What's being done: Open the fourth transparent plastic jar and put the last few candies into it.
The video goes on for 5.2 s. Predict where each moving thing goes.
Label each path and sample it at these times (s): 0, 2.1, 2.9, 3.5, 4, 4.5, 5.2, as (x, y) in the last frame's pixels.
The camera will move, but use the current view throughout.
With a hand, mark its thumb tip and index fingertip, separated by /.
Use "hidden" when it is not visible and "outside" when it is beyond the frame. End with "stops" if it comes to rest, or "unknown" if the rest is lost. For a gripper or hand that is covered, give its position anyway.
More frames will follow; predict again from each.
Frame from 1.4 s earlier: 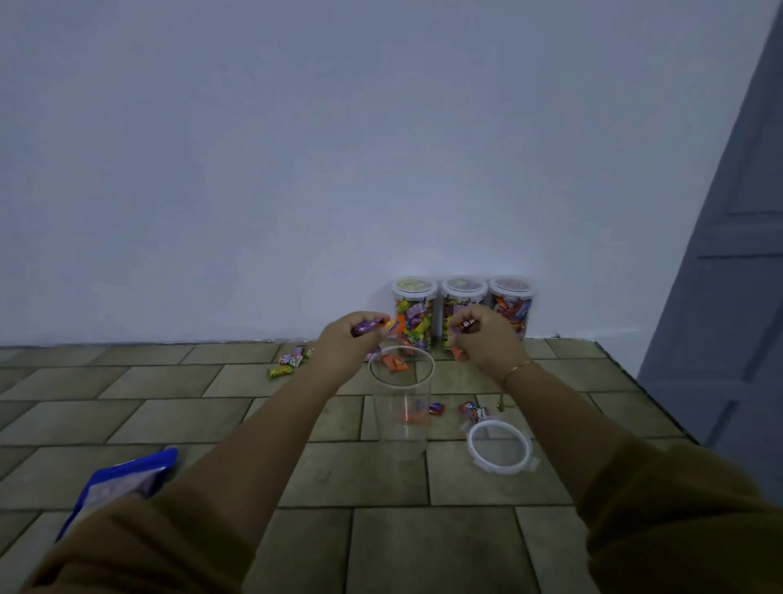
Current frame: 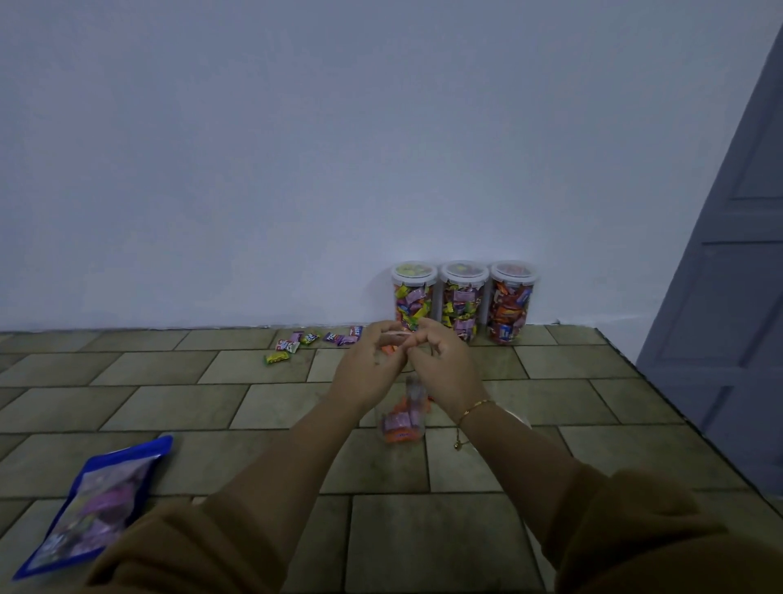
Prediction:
purple and orange candy bunch: (394, 343) (410, 440) (410, 440) hidden hidden hidden hidden
blue and purple wrapped candies: hidden hidden (430, 356) (413, 436) stops
orange and dark wrapped candies: (459, 407) (459, 407) (459, 407) (456, 427) (444, 413) (455, 404) (450, 320)
orange wrapped candy: (392, 348) (392, 348) (392, 348) (392, 348) (400, 349) (389, 373) (358, 427)
left hand: (409, 340)/(402, 322) (403, 411)/(404, 391) (394, 464)/(403, 407) (399, 390)/(379, 363) (412, 348)/(393, 325) (389, 380)/(390, 367) (355, 426)/(359, 407)
right hand: (409, 349)/(400, 351) (440, 404)/(438, 399) (430, 340)/(426, 307) (447, 435)/(434, 409) (439, 407)/(432, 404) (448, 399)/(442, 399) (439, 325)/(441, 303)

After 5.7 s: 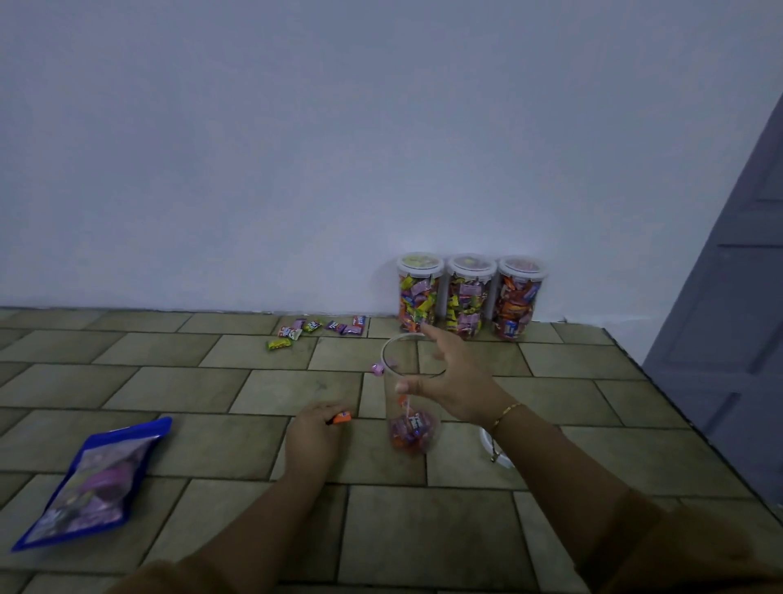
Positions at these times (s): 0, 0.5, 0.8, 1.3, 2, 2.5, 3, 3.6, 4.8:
clear open plastic jar: (414, 394) (408, 394) (410, 394) (424, 384) (439, 365) (424, 345) (418, 341) (417, 340) (406, 408)
orange wrapped candy: (340, 418) (349, 327) (414, 369) hidden hidden hidden hidden hidden hidden
small orange wrapped candy: hidden (341, 439) (341, 439) (341, 439) (371, 363) (385, 328) (387, 325) (374, 347) (392, 301)
pink wrapped candy: (378, 369) (378, 369) (378, 369) (378, 369) (389, 360) (374, 343) hidden hidden hidden
purple candy bunch: (347, 327) (347, 327) (347, 327) (347, 327) (347, 327) (353, 317) (353, 317) hidden (389, 352)
left hand: (337, 421)/(342, 405) (362, 329)/(358, 318) (400, 339)/(412, 316) (362, 411)/(359, 388) (385, 363)/(390, 352) (381, 344)/(361, 312) (395, 333)/(383, 311) (378, 343)/(367, 348) (374, 291)/(389, 319)
right hand: (392, 385)/(418, 319) (386, 394)/(420, 322) (386, 391)/(417, 323) (408, 375)/(446, 311) (420, 355)/(453, 307) (408, 335)/(435, 297) (405, 330)/(431, 292) (404, 333)/(426, 298) (387, 409)/(419, 346)

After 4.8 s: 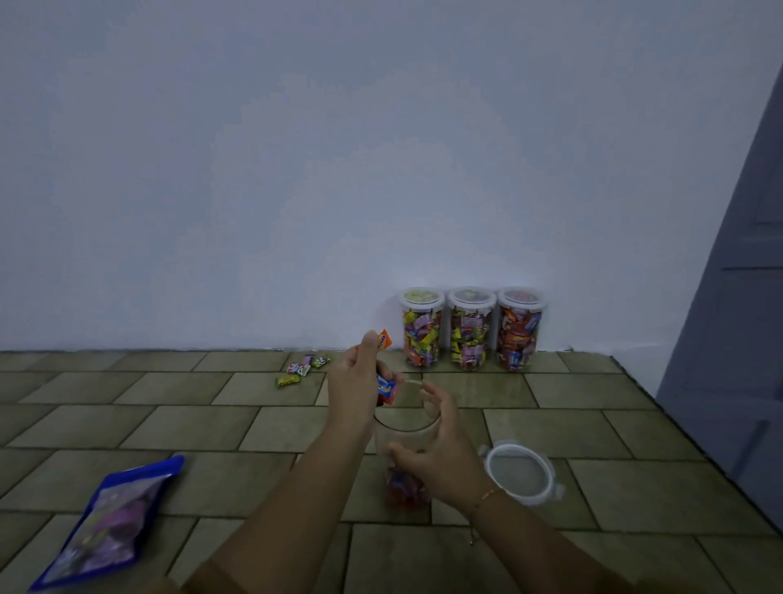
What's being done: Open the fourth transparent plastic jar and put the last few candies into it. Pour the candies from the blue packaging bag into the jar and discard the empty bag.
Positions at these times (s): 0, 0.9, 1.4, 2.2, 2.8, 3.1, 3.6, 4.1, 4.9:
clear open plastic jar: (407, 443) (398, 431) (377, 401) (371, 380) (371, 386) (371, 396) (379, 430) (389, 440) (393, 438)
yellow, green and pink candy bunch: (301, 366) (301, 366) (301, 366) (312, 363) (320, 352) (321, 331) (348, 340) hidden hidden
left hand: (371, 330)/(386, 356) (378, 370)/(391, 367) (318, 352)/(324, 360) (330, 358)/(317, 356) (332, 341)/(330, 364) (322, 313)/(324, 321) (349, 322)/(360, 334) (344, 320)/(372, 332) (220, 416)/(223, 419)
right hand: (385, 445)/(417, 381) (370, 435)/(427, 369) (352, 401)/(404, 348) (346, 382)/(393, 340) (348, 390)/(390, 340) (346, 399)/(390, 345) (351, 433)/(398, 370) (353, 450)/(411, 383) (304, 516)/(329, 491)

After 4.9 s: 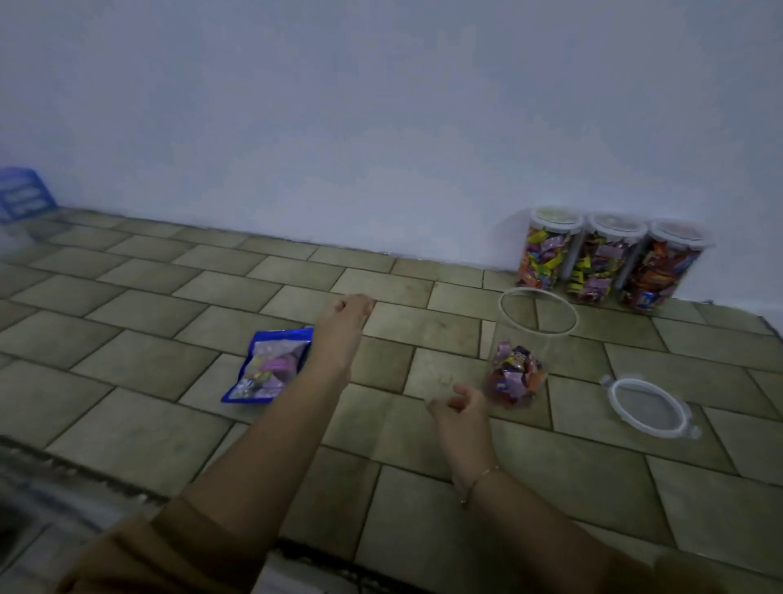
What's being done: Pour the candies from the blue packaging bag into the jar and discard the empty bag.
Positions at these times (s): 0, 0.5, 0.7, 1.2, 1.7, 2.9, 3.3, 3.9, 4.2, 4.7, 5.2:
blue packaging bag: (272, 366) (310, 377) (362, 388) (416, 403) (424, 402) (396, 407) (396, 409) (398, 412) (403, 414) (410, 421) (404, 381)
left hand: (365, 297)/(368, 300) (322, 384)/(289, 339) (364, 414)/(355, 341) (440, 459)/(425, 354) (447, 463)/(448, 373) (436, 396)/(442, 413) (432, 404)/(434, 421) (433, 408)/(438, 426) (426, 400)/(448, 391) (414, 467)/(434, 381) (427, 404)/(407, 347)
right hand: (427, 398)/(447, 383) (388, 401)/(394, 387) (404, 381)/(401, 379) (453, 395)/(429, 395) (459, 406)/(442, 402) (441, 390)/(431, 413) (440, 405)/(433, 423) (439, 418)/(435, 424) (440, 425)/(453, 432) (455, 415)/(436, 407) (414, 350)/(424, 373)

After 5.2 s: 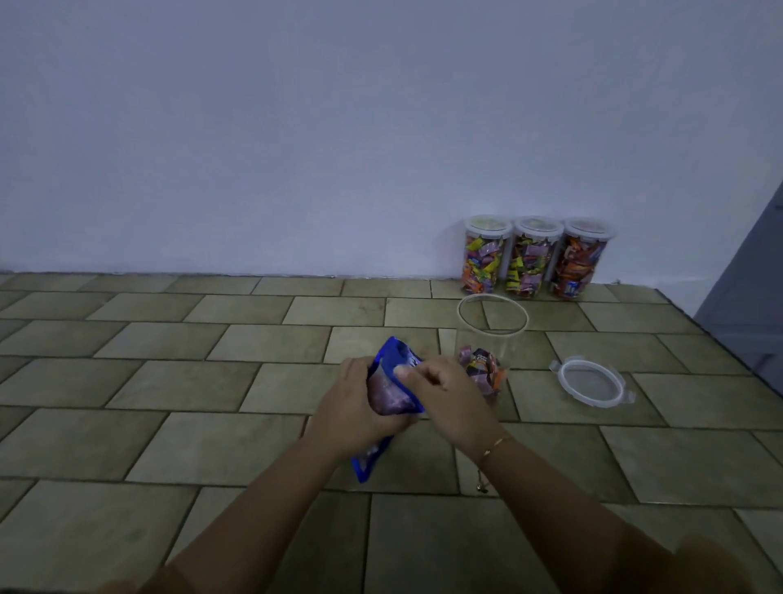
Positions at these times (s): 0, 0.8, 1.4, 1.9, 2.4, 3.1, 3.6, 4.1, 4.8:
blue packaging bag: (385, 398) (384, 329) (434, 280) (453, 283) (457, 281) (465, 277) (463, 277) (475, 284) (471, 276)
left hand: (416, 417)/(387, 364) (410, 346)/(353, 282) (444, 315)/(434, 234) (434, 290)/(494, 246) (442, 288)/(500, 259) (450, 280)/(491, 251) (450, 275)/(482, 255) (457, 277)/(499, 256) (451, 294)/(437, 205)
right hand: (398, 367)/(411, 387) (466, 344)/(499, 315) (460, 337)/(543, 273) (469, 338)/(535, 277) (467, 345)/(530, 282) (470, 344)/(529, 285) (469, 346)/(525, 286) (485, 310)/(508, 286) (526, 279)/(521, 288)

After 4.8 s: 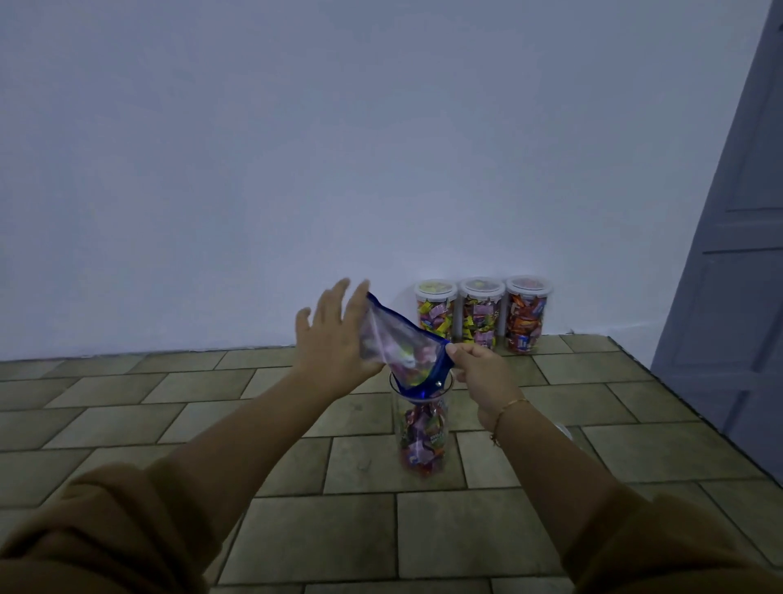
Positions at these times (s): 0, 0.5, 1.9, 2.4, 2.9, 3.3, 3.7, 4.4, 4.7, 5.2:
blue packaging bag: (399, 345) (396, 341) (393, 327) (403, 326) (400, 323) (404, 317) (401, 318) (409, 321) (414, 333) (251, 410)
left hand: (385, 363)/(362, 283) (346, 343)/(353, 339) (366, 323)/(373, 314) (381, 321)/(387, 318) (403, 336)/(393, 323) (409, 323)/(403, 329) (410, 320)/(393, 315) (406, 327)/(406, 329) (368, 339)/(368, 340) (186, 450)/(173, 459)
right hand: (450, 345)/(444, 354) (455, 346)/(447, 353) (458, 338)/(449, 345) (458, 344)/(449, 351) (459, 344)/(450, 348) (454, 343)/(443, 349) (450, 346)/(437, 351) (447, 348)/(445, 347) (460, 345)/(457, 344) (292, 411)/(291, 392)

